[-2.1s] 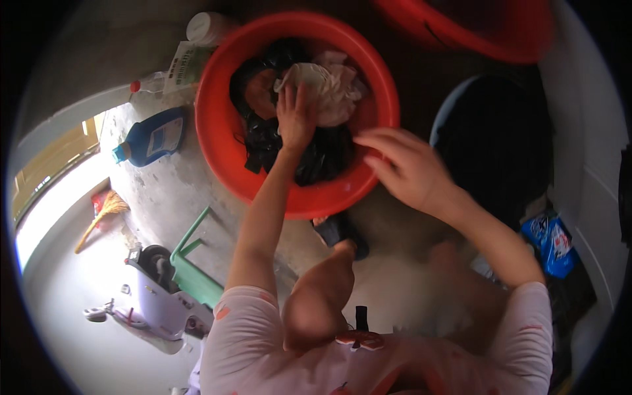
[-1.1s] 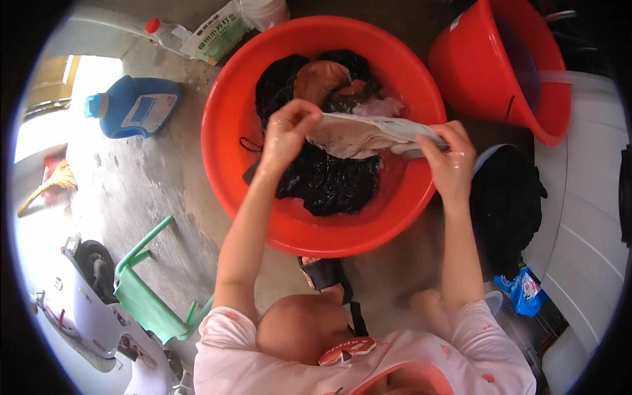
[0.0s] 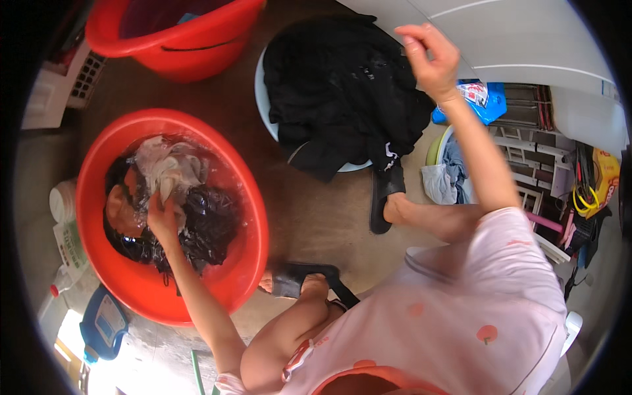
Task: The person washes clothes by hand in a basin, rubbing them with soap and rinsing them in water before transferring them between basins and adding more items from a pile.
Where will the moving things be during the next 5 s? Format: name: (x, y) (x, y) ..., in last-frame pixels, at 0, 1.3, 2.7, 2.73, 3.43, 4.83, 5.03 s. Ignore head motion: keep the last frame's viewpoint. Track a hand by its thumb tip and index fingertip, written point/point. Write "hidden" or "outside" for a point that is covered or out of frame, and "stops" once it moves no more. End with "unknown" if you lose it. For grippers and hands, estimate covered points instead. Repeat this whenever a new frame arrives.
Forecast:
beige underwear with gray waistband: (170, 183) (168, 212) stops
bundle of black clothes: (341, 91) (341, 91) (385, 124) (390, 127) (455, 122) (463, 130) (460, 150)
left hand: (167, 198)/(158, 192) (276, 158)/(253, 115) (393, 126)/(406, 93) (377, 129)/(385, 85) (496, 167)/(506, 155) (469, 161)/(466, 146) (431, 136)/(433, 121)
right hand: (409, 38)/(402, 32) (413, 135)/(428, 80) (439, 174)/(440, 162) (440, 175)/(442, 162) (489, 154)/(498, 132) (478, 158)/(480, 137) (483, 175)/(487, 157)

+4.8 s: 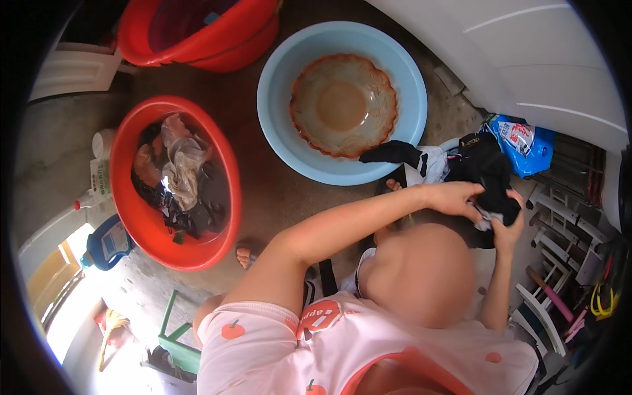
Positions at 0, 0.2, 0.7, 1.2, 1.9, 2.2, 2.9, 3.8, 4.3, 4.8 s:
beige underwear with gray waistband: (184, 176) (184, 176) (184, 176) (184, 176) (184, 176) (184, 176) (193, 167) (177, 176) (177, 177) (213, 165)
bundle of black clothes: (484, 178) (483, 199) (461, 176) stops
amber scalloped bowl: (343, 106) (343, 106) (358, 107) (265, 67) (140, 256) (163, 267) (154, 260) stops
left hand: (476, 217)/(482, 198) (442, 174)/(453, 158) (313, 93)/(306, 85) (208, 81)/(208, 44) (163, 285)/(157, 280) (185, 280)/(182, 279) (156, 272)/(148, 276) (168, 184)/(170, 179) (176, 201)/(178, 203) (209, 176)/(199, 166)
right hand: (496, 217)/(508, 193) (500, 238)/(511, 220) (475, 223)/(487, 201) (436, 151)/(437, 129) (237, 173)/(223, 160) (193, 186)/(183, 178) (206, 163)/(200, 155) (180, 147)/(175, 144) (195, 172)/(205, 162) (217, 147)/(209, 129)

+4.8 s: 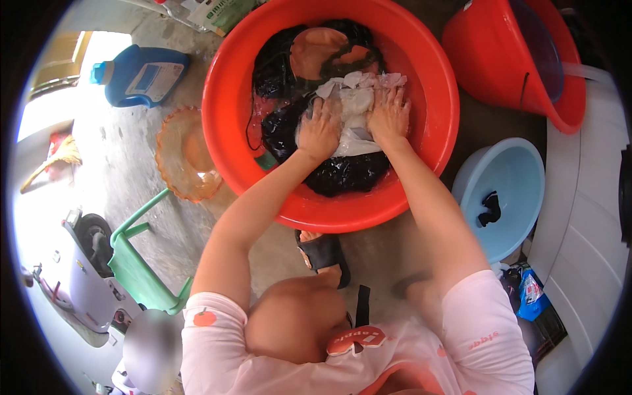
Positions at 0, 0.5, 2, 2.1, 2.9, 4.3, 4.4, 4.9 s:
beige underwear with gray waistband: (354, 120) (356, 118) (350, 101) (346, 102) (325, 135) (198, 162) stops
pale pink underwear: (373, 82) (373, 82) (373, 82) (373, 82) (373, 82) (370, 107) (370, 101) (358, 103)
left hand: (340, 125)/(337, 105) (316, 120)/(321, 113) (326, 112)/(336, 92) (331, 103)/(335, 95) (304, 121)/(328, 123) (299, 104)/(306, 96) (295, 115)/(303, 110) (341, 122)/(347, 111)
right hand: (370, 109)/(381, 88) (396, 114)/(396, 111) (357, 105)/(373, 84) (343, 115)/(360, 90) (298, 160)/(300, 154) (444, 87)/(443, 87) (458, 84)/(457, 85) (369, 111)/(376, 90)

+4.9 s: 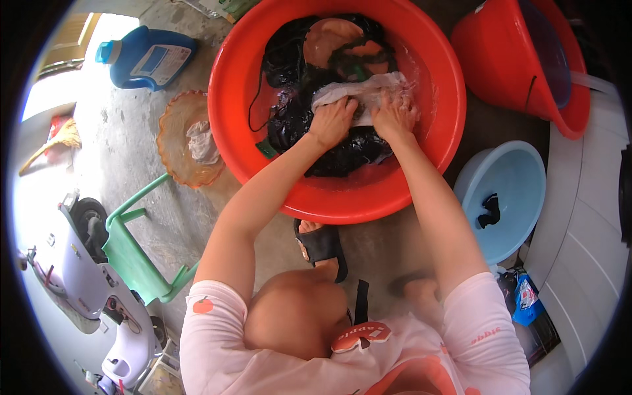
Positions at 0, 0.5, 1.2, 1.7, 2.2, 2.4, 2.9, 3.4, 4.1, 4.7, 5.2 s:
pale pink underwear: (363, 97) (368, 98) (374, 90) (331, 109) (353, 107) (325, 111) (248, 120) (196, 146) stops
dark green and peach bra: (342, 49) (342, 49) (342, 49) (342, 49) (342, 49) (342, 49) (342, 49) (362, 80) (366, 93) (363, 107) (347, 119)
left hand: (346, 115)/(352, 104) (308, 102)/(316, 86) (359, 109)/(375, 93) (329, 80)/(348, 84) (328, 87)/(355, 96) (324, 82)/(341, 83) (236, 85)/(251, 92) (304, 79)/(311, 59) (347, 73)/(347, 60) (324, 73)/(348, 65) (321, 95)/(333, 99)
right hand: (374, 105)/(382, 85) (437, 96)/(430, 91) (382, 101)/(388, 80) (341, 119)/(336, 106) (366, 115)/(352, 87) (326, 121)/(324, 94) (321, 102)/(315, 82) (364, 100)/(370, 91) (380, 93)/(391, 87) (372, 135)/(377, 110) (372, 101)/(369, 99)

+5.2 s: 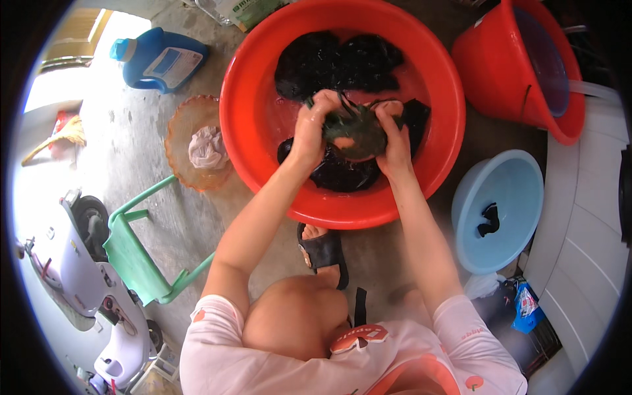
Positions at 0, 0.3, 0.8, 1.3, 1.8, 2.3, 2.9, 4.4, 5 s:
dark green and peach bra: (355, 128) (350, 129) (359, 133) (191, 153) (207, 150) stops
black briefs with lettered waistband: (341, 173) (341, 173) (341, 173) (341, 173) (341, 173) (363, 134) (352, 133) (352, 115) (387, 132)
left hand: (333, 104)/(344, 108) (310, 100)/(354, 101) (340, 111)/(343, 109) (155, 123)/(166, 125) (179, 115)/(180, 124) (321, 148)/(330, 131) (274, 130)/(277, 101) (325, 154)/(347, 142) (250, 123)/(278, 109)
right hand: (380, 111)/(377, 110) (340, 131)/(358, 123) (367, 119)/(365, 131) (228, 198)/(231, 145) (351, 167)/(355, 131) (392, 129)/(388, 117) (452, 140)/(442, 134) (382, 154)/(380, 147) (468, 172)/(465, 155)

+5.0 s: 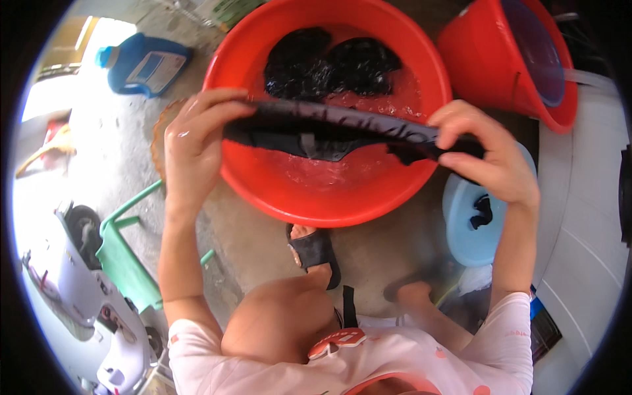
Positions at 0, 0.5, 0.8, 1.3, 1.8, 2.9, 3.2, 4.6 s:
black briefs with lettered waistband: (341, 128) (334, 117) (332, 118) (299, 128) (336, 120) (333, 140) (318, 140) (168, 139)
left hand: (219, 130)/(245, 113) (316, 123)/(325, 98) (294, 120)/(310, 103) (201, 142)/(219, 111) (318, 136)/(331, 113) (316, 115)/(330, 115) (305, 103)/(332, 113) (202, 84)/(189, 74)
right hand: (451, 163)/(446, 145) (367, 116)/(368, 104) (371, 115)/(376, 96) (397, 130)/(397, 110) (374, 149)/(367, 112) (338, 126)/(342, 105) (299, 148)/(306, 142) (350, 134)/(341, 118)

